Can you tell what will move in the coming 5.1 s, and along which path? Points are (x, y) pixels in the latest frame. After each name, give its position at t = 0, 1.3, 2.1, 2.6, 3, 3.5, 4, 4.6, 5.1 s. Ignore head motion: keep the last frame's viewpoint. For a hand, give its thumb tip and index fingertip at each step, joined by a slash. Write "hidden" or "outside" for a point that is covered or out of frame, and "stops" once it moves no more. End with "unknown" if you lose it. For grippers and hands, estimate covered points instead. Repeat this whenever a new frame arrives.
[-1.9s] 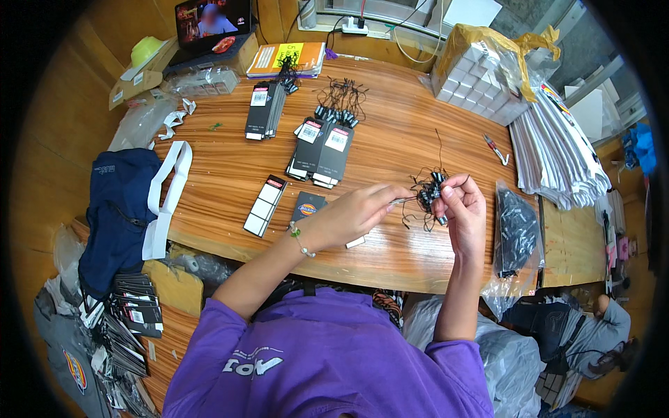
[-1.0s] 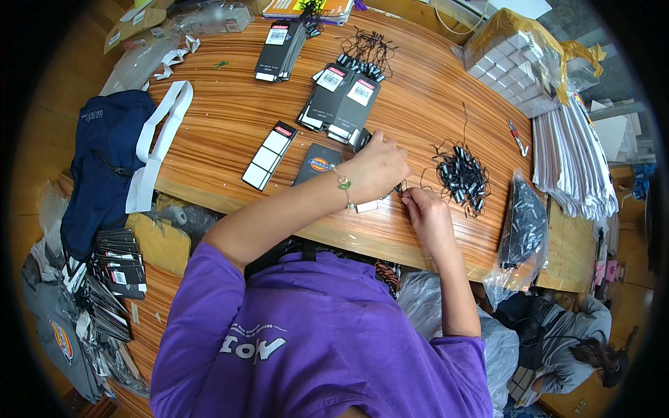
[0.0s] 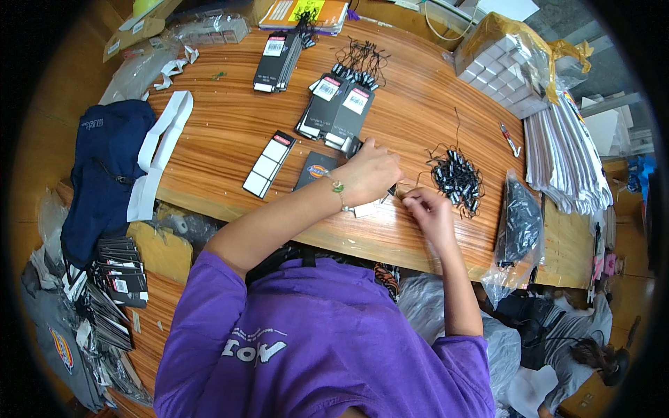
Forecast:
black hang tag set with string: (371, 164) (348, 118) stops
black Dickies logo tag: (316, 172) (316, 172) (312, 179) (313, 183) (343, 221) (351, 224) (428, 231) (403, 230) (406, 185)
small barcode tag: hidden (370, 190) (370, 190) (372, 197) (337, 207) (341, 213) (420, 229) (402, 225) (402, 182)
black string with plastic seal: hidden hidden hidden hidden hidden (452, 201) (451, 202) (423, 209) (402, 211)
left hand: (383, 188)/(393, 179) (358, 99)/(354, 88) (313, 188)/(319, 150) (308, 177)/(308, 155) (330, 208)/(333, 186) (335, 212)/(339, 190) (411, 225)/(416, 216) (400, 219)/(402, 210) (392, 180)/(395, 169)
right hand: (412, 199)/(412, 196) (423, 16)/(409, 22) (376, 132)/(378, 118) (371, 195)/(378, 187) (358, 205)/(368, 183) (452, 203)/(459, 201) (453, 207)/(462, 195) (494, 183)/(496, 175) (416, 194)/(419, 187)

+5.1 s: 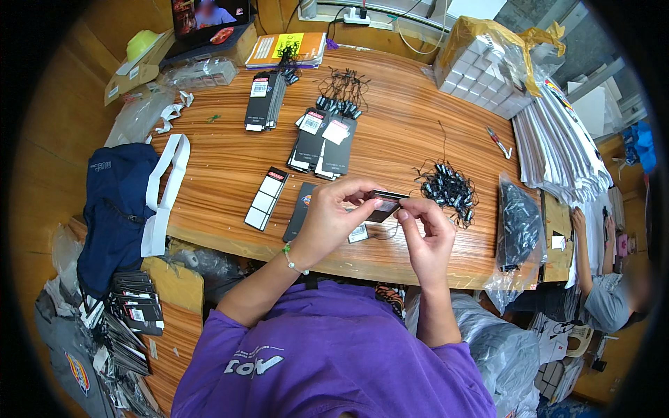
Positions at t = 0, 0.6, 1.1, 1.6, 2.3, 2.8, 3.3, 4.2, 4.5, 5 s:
black Dickies logo tag: (382, 207) (385, 206) (385, 211) (371, 186) (370, 201) (428, 241) (407, 236) (381, 235) (381, 237) (386, 237)
black string with plastic seal: (389, 230) (393, 237) (390, 234) (387, 231) (387, 235) (429, 230) hidden hidden hidden hidden
white grid tag with black and red top: (266, 199) (266, 199) (266, 199) (266, 199) (266, 199) (265, 200) (311, 216) (362, 221) (364, 222) (346, 190)
left hand: (376, 202)/(378, 191) (383, 212)/(384, 202) (385, 218)/(386, 205) (382, 222)/(393, 213) (376, 232)/(384, 223) (271, 188)/(273, 162) (314, 201)/(309, 188) (375, 223)/(373, 207) (376, 223)/(379, 210) (375, 228)/(388, 221)
right hand: (401, 213)/(403, 205) (398, 211)/(408, 201) (400, 210)/(412, 201) (400, 212)/(407, 195) (470, 193)/(466, 191) (444, 217)/(446, 198) (392, 227)/(404, 198) (388, 219)/(405, 196) (391, 218)/(405, 194) (400, 214)/(399, 205)

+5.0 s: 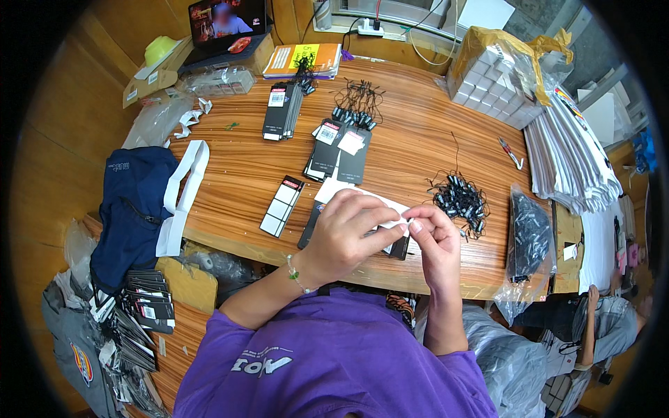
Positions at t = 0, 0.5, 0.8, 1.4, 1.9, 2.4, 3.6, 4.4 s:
black Dickies logo tag: (398, 246) (411, 234) (405, 223) (404, 226) (393, 232) (399, 244) (393, 244) (384, 249)
black string with plastic seal: hidden (422, 238) (421, 214) (396, 218) (400, 215) (400, 222) (412, 190) (424, 193)
white grid tag with black and red top: (361, 200) (371, 194) (390, 214) (408, 213) (403, 218) (403, 248) hidden (349, 265)
left hand: (387, 237)/(400, 230) (394, 230)/(404, 224) (382, 219)/(384, 218) (398, 220)/(397, 206) (392, 214)/(395, 208) (392, 219)/(392, 215) (401, 218)/(392, 180) (392, 231)/(402, 211)
right hand: (412, 224)/(411, 214) (466, 210)/(464, 213) (485, 213)/(478, 210) (459, 214)/(455, 204) (414, 222)/(424, 207) (406, 226)/(417, 212) (411, 201)/(393, 216) (441, 170)/(423, 180)

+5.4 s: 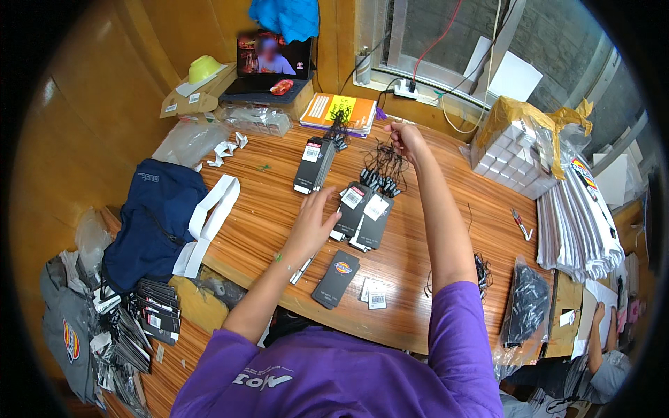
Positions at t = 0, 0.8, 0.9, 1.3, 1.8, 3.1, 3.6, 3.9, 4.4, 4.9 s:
black Dickies logo tag: (336, 279) (339, 280) (340, 279) (336, 289) (368, 308) (418, 317) (409, 322) (406, 288) stops
small barcode tag: (376, 298) (377, 294) (379, 294) (385, 292) (363, 296) (425, 313) (414, 319) (407, 280) stops
black string with plastic seal: hidden hidden hidden hidden (462, 298) (440, 298) (425, 301) (429, 295) (423, 301) (421, 299)
left hand: (337, 214)/(333, 189) (339, 276)/(346, 249) (339, 273)/(343, 251) (329, 272)/(335, 257) (354, 295)/(358, 279) (424, 309)/(432, 305) (411, 313)/(418, 310) (398, 276)/(404, 265) stops
right hand: (393, 123)/(386, 129) (377, 302)/(384, 280) (378, 300)/(386, 280) (388, 289)/(391, 279) (468, 290)/(467, 288) (444, 288)/(444, 287) (485, 278)/(480, 278) (430, 286)/(430, 287) (413, 286)/(416, 288) (413, 283)/(415, 284)

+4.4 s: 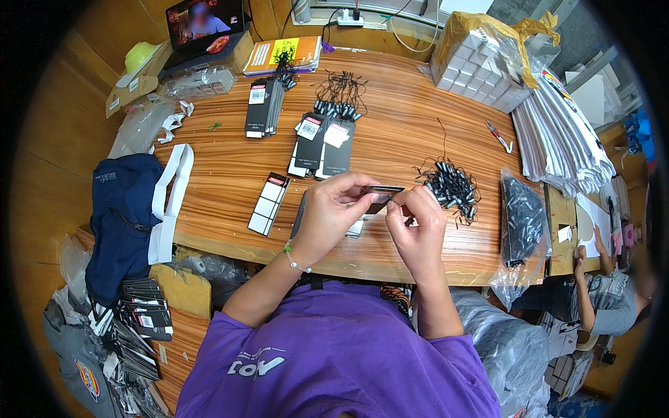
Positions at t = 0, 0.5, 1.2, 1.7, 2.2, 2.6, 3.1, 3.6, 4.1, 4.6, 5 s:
black Dickies logo tag: (380, 199) (379, 200) (384, 196) (383, 208) (377, 196) (436, 240) (408, 230) (386, 228) (389, 226) (395, 201) hidden
black string with plastic seal: (409, 222) (406, 220) (398, 222) (389, 223) (411, 213) (428, 219) (400, 225) hidden hidden hidden hidden
white grid tag with black and red top: (269, 204) (269, 204) (269, 204) (269, 204) (269, 204) (267, 206) (265, 200) (361, 227) (372, 231) (374, 236) (376, 242)
left hand: (374, 197)/(376, 185) (374, 199)/(377, 188) (376, 203)/(376, 194) (382, 212)/(386, 203) (379, 214)/(385, 209) (282, 190)/(280, 165) (269, 191)/(264, 173) (369, 214)/(368, 201) (380, 215)/(379, 204) (383, 216)/(382, 207) (386, 224)/(386, 210)
right hand: (393, 206)/(398, 208) (393, 204)/(396, 203) (393, 197)/(399, 197) (396, 206)/(404, 202) (452, 180)/(447, 183) (467, 196)/(461, 195) (439, 205)/(445, 188) (390, 212)/(396, 206) (396, 209)/(406, 207) (390, 213)/(400, 216) (390, 215)/(402, 220)

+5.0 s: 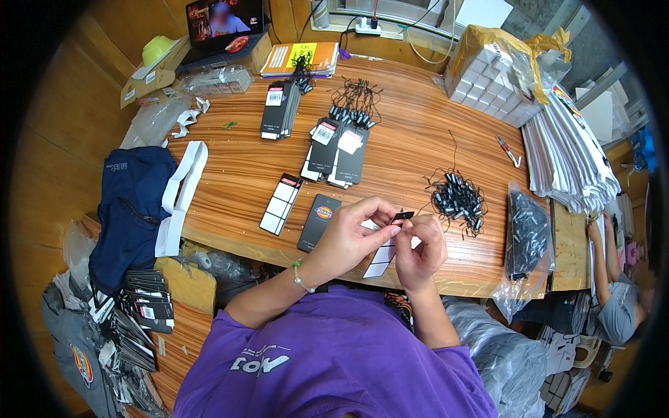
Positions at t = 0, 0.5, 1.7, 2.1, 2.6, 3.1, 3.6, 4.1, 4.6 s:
black Dickies logo tag: hidden hidden (405, 247) (407, 249) (395, 245) (403, 260) (379, 208) (366, 202) (366, 211)
black string with plastic seal: hidden hidden hidden (423, 225) (416, 217) (412, 224) (390, 201) (367, 187) (359, 187)
white grid tag with black and red top: (385, 248) (393, 226) (394, 221) (380, 197) (400, 217) (411, 225) (390, 177) (390, 197) (398, 189)
left hand: (395, 231)/(395, 217) (395, 226)/(397, 215) (397, 231)/(403, 220) (397, 236)/(407, 232) (390, 226)/(394, 219) (395, 238)/(398, 229) (380, 209)/(382, 199) (360, 193)/(361, 181) (364, 187)/(364, 177)
right hand: (399, 222)/(411, 228) (400, 226)/(407, 226) (415, 220)/(422, 206) (448, 206)/(442, 216) (475, 192)/(468, 195) (475, 190)/(469, 196) (475, 203)/(471, 197) (434, 207)/(439, 195) (427, 217)/(437, 201)

